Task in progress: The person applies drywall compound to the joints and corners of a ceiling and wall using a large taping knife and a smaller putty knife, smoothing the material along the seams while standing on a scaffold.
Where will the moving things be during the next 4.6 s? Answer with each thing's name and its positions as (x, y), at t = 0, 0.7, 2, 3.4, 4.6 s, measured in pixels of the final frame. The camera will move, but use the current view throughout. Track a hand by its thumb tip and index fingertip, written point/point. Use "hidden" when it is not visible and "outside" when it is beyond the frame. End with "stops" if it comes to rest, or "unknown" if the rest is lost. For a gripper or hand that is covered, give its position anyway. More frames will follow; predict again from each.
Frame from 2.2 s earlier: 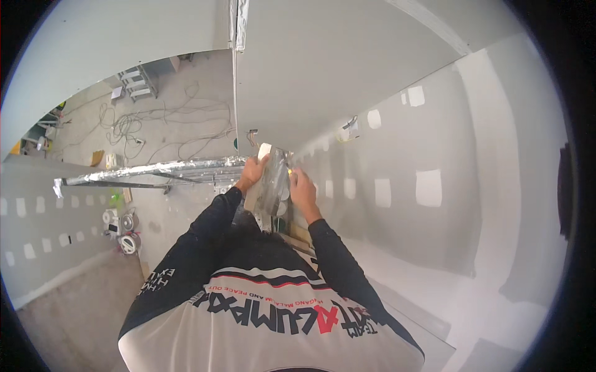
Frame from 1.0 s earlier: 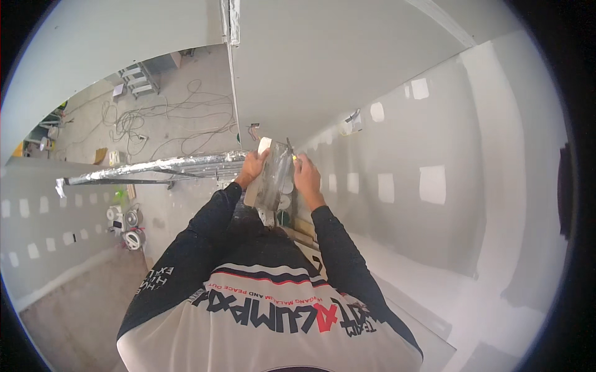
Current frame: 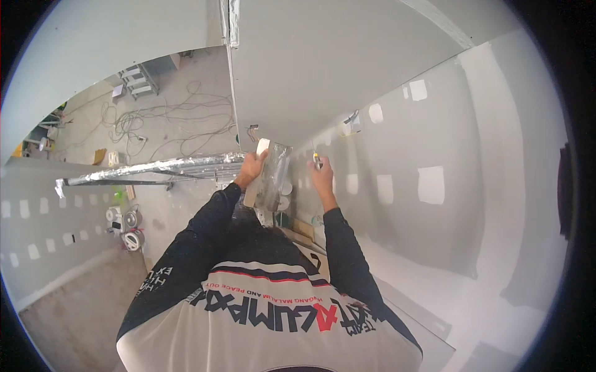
wide taping knife with pale wooden grip: (269, 174) (267, 162) (300, 179) (282, 194) (282, 318)
yellow utility knife: (317, 160) (309, 163) (302, 255) (242, 321) hidden
left hand: (269, 147)/(262, 152) (270, 136)/(261, 133) (303, 182)/(303, 175) (283, 202)/(284, 199) (281, 315)/(284, 318)
right hand: (314, 158)/(318, 156) (306, 166)/(307, 159) (303, 258)/(298, 255) (247, 316)/(245, 316) (269, 332)/(267, 332)

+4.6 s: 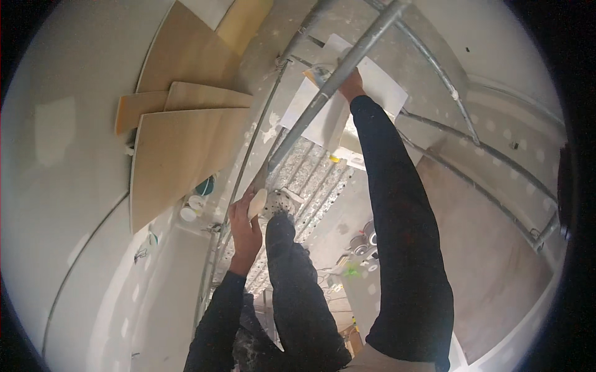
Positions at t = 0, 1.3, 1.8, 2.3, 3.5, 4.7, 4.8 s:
wide taping knife with pale wooden grip: (258, 191) (233, 342) outside outside outside outside outside
yellow utility knife: hidden (256, 343) outside outside outside outside outside
small stained putty knife: (324, 74) (215, 359) outside outside outside outside outside
left hand: (253, 210)/(252, 192) (224, 344)/(233, 331) outside outside outside outside outside
right hand: (335, 76)/(337, 74) (245, 352)/(249, 341) outside outside outside outside outside

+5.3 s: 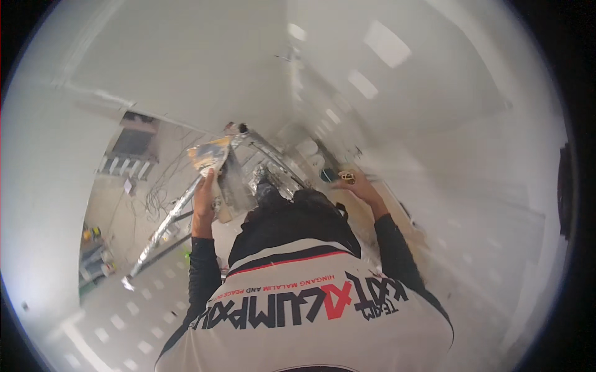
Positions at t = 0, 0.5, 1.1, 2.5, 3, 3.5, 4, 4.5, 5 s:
wide taping knife with pale wooden grip: (230, 191) (231, 183) (251, 182) (281, 134) (312, 113) (283, 130) (285, 141) (282, 137) (283, 134)
small stained putty knife: (210, 161) (222, 150) (246, 147) (261, 121) (244, 137) (250, 130) (258, 126) stops
left hand: (210, 169)/(220, 171) (220, 157)/(224, 163) (242, 161)/(238, 162) (264, 132)/(270, 130) (247, 145)/(253, 149) (254, 142)/(265, 144) (264, 144)/(267, 144) (264, 142)/(266, 142) (262, 140)/(262, 140)
right hand: (340, 178)/(339, 177) (320, 211)/(318, 208) (322, 208)/(319, 210) (283, 152)/(280, 131) (312, 114)/(313, 109) (277, 135)/(261, 128) (268, 140)/(254, 132) (268, 140)/(256, 131) (271, 133)/(257, 125)

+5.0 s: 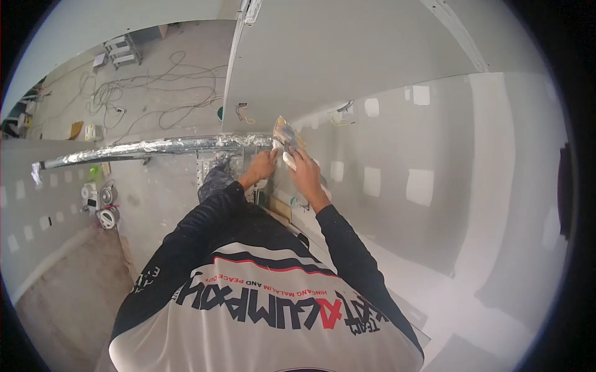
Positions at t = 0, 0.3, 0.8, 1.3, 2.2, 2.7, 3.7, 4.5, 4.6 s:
wide taping knife with pale wooden grip: (305, 171) (307, 166) (312, 165) (312, 164) (315, 160) (310, 161) (314, 158) (310, 149) (309, 150)
left hand: (277, 153)/(273, 151) (274, 150)/(267, 144) (272, 133)/(262, 132) (271, 130)/(263, 129) (275, 143)/(262, 131) (276, 146)/(262, 136) (275, 146)/(264, 141) (280, 148)/(271, 144) (280, 147)/(270, 146)
right hand: (296, 161)/(293, 145) (293, 161)/(289, 144) (293, 155)/(290, 141) (293, 153)/(290, 141) (296, 155)/(292, 142) (292, 153)/(291, 142) (291, 146)/(289, 138) (289, 140)/(286, 131) (288, 136)/(287, 129)

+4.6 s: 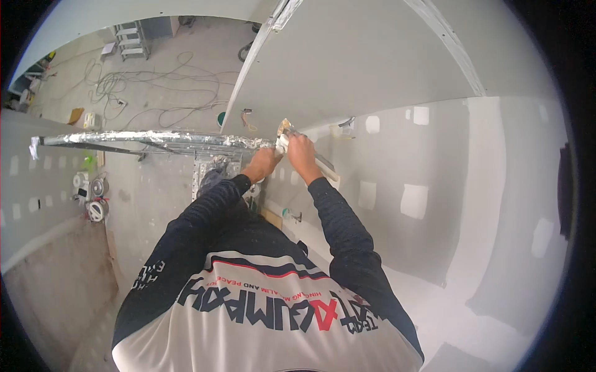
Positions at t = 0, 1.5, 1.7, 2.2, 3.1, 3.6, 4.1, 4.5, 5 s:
wide taping knife with pale wooden grip: (311, 160) (314, 171) (315, 168) (318, 164) (315, 169) (309, 163) (312, 158) (309, 174) (310, 173)
small stained putty knife: (283, 135) (288, 146) (287, 145) (288, 147) (291, 147) (288, 141) (288, 142) (284, 154) (283, 158)
left hand: (282, 155)/(273, 153) (281, 165)/(272, 163) (280, 165)/(271, 162) (281, 167)/(273, 165) (284, 168)/(274, 167) (283, 165)/(276, 164) (286, 165)/(277, 163) (282, 175)/(272, 172) (284, 174)/(272, 174)
right hand: (292, 144)/(292, 137) (295, 162)/(292, 150) (297, 163)/(293, 149) (299, 164)/(294, 150) (294, 163)/(290, 148) (290, 153)/(290, 145) (293, 147)/(292, 136) (294, 167)/(291, 154) (294, 160)/(295, 148)

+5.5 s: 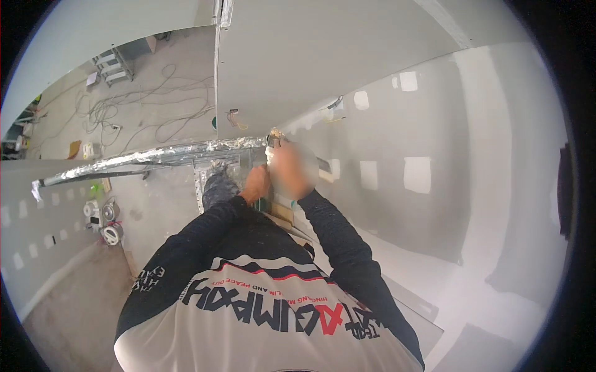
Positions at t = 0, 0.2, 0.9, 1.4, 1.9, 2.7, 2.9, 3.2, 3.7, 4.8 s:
left hand: (273, 167)/(264, 168) (275, 168)/(266, 168) (270, 171)/(262, 165) (270, 163)/(258, 157) (267, 166)/(257, 160) stops

